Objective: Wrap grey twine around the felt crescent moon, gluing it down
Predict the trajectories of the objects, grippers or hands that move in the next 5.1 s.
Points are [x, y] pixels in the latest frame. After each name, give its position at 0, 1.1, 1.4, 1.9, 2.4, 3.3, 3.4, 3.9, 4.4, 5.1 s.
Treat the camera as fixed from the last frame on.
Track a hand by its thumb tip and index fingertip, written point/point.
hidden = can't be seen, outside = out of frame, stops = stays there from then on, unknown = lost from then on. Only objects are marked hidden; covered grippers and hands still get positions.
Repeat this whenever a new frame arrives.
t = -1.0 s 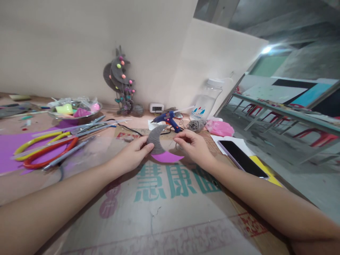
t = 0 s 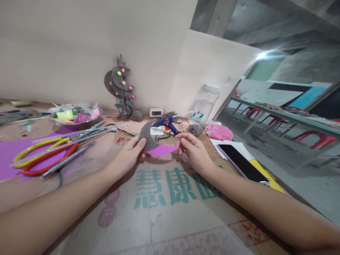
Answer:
purple felt crescent moon partly wrapped in grey twine: [150, 144] [152, 146] [153, 146] [153, 149] [152, 151] [151, 150] [152, 149] stops
blue hot glue gun: [167, 123] [167, 123] [167, 123] [167, 123] [167, 123] [167, 123] [167, 123] [166, 121] [181, 113] [184, 155]
strand of grey twine: [177, 140] [162, 157] [163, 154] [158, 161] [161, 157] [160, 161] stops
right hand: [181, 138]/[177, 138] [166, 167]/[164, 171] [167, 161]/[167, 157] [161, 164]/[159, 156] [166, 155]/[166, 159] [178, 132]/[177, 124] [176, 128]/[176, 120] [166, 129]/[169, 126] [172, 122]/[171, 122] [176, 160]/[176, 160]

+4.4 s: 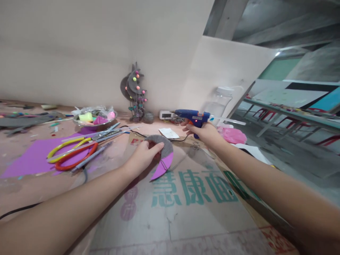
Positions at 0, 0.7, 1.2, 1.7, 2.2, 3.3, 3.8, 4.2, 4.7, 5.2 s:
blue hot glue gun: [194, 117] [199, 159] [195, 163] [194, 164] [194, 165] [193, 164] [195, 163] [196, 161] [198, 159] [199, 156]
right hand: [185, 126]/[183, 125] [191, 163]/[190, 164] [186, 169]/[189, 167] unknown

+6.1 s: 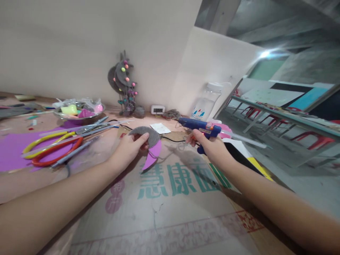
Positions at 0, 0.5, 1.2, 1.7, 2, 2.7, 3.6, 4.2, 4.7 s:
purple felt crescent moon partly wrapped in grey twine: [155, 140] [154, 141] [154, 140] [155, 143] [158, 146] [160, 149] [160, 149] [160, 150] [161, 152]
blue hot glue gun: [200, 126] [170, 118] stops
strand of grey twine: [156, 157] [156, 157] [163, 152] [165, 149] [166, 148] [168, 149] [172, 144] [167, 150] [168, 152]
left hand: [152, 133]/[149, 139] [152, 134]/[149, 140] [152, 133]/[148, 141] [153, 135]/[150, 141] [156, 138]/[152, 141] [159, 142]/[156, 144] [158, 140]/[153, 145] [158, 141]/[154, 144] [159, 145]/[155, 149]
right hand: [193, 129]/[189, 141] [168, 122]/[171, 123] [168, 147]/[170, 145] [169, 148]/[169, 150] [168, 147]/[168, 149] [170, 145]/[170, 147] [180, 137]/[176, 134] [166, 151]/[169, 147] [164, 156]/[161, 148]

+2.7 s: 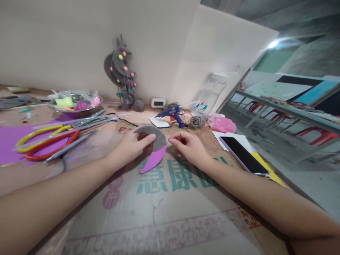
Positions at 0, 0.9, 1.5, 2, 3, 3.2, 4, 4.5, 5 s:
strand of grey twine: [169, 143] [173, 138] [168, 144] [168, 146] [157, 135] [157, 136] [172, 142] [166, 146] [168, 145]
left hand: [158, 136]/[156, 138] [157, 134]/[153, 139] [157, 135]/[154, 138] [159, 139]/[154, 143] [159, 146]/[160, 150] [158, 154]/[163, 152] [160, 140]/[154, 149] [159, 138]/[153, 146] [160, 142]/[157, 149]
right hand: [170, 139]/[170, 141] [181, 130]/[177, 128] [166, 146]/[169, 141] [164, 151]/[162, 142] [171, 136]/[172, 144] [171, 136]/[173, 145] [172, 138]/[172, 137] [166, 146]/[166, 153] [166, 145]/[168, 154]

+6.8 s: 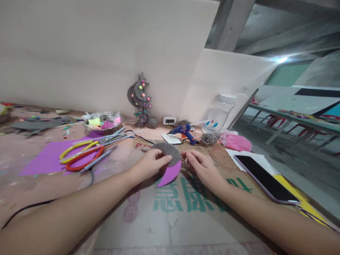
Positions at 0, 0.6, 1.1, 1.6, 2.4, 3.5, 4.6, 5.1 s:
purple felt crescent moon partly wrapped in grey twine: [174, 159] [179, 159] [180, 158] [179, 156] [181, 156] [176, 162] [176, 165] [173, 157]
strand of grey twine: [182, 157] [170, 155] [171, 153] [170, 151] [171, 153] [183, 157] [182, 159] [180, 162]
left hand: [174, 156]/[169, 163] [171, 154]/[171, 156] [172, 155]/[171, 160] [171, 149]/[167, 153] [175, 158]/[169, 164] [173, 156]/[166, 166] [175, 158]/[167, 167] [171, 151]/[164, 161]
right hand: [186, 153]/[180, 157] [184, 154]/[185, 161] [185, 153]/[184, 159] [185, 153]/[185, 159] [187, 152]/[186, 158] [183, 156]/[181, 160] [182, 158]/[185, 168] [179, 164]/[177, 151]

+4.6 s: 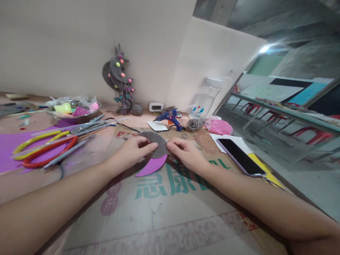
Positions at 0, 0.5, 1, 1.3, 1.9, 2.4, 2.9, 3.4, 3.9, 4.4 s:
purple felt crescent moon partly wrapped in grey twine: [160, 151] [157, 143] [157, 143] [157, 145] [157, 146] [157, 146] [157, 147] [158, 148] [156, 145] [156, 144]
strand of grey twine: [167, 145] [165, 148] [167, 145] [165, 152] [164, 154] [168, 150] [165, 153] [167, 147] [167, 146] [165, 151]
left hand: [159, 144]/[152, 153] [155, 137]/[148, 148] [154, 137]/[147, 147] [154, 137]/[147, 148] [154, 138]/[147, 149] [154, 138]/[146, 149] [154, 139]/[147, 150] [155, 140]/[148, 151] [153, 137]/[148, 147] [153, 137]/[147, 147]
right hand: [167, 143]/[171, 153] [164, 149]/[163, 137] [175, 136]/[167, 138] [165, 152]/[160, 147] [163, 154]/[164, 158] [172, 138]/[170, 143] [164, 153]/[164, 147] [167, 143]/[168, 148] [169, 144]/[167, 141] [166, 154]/[163, 149]

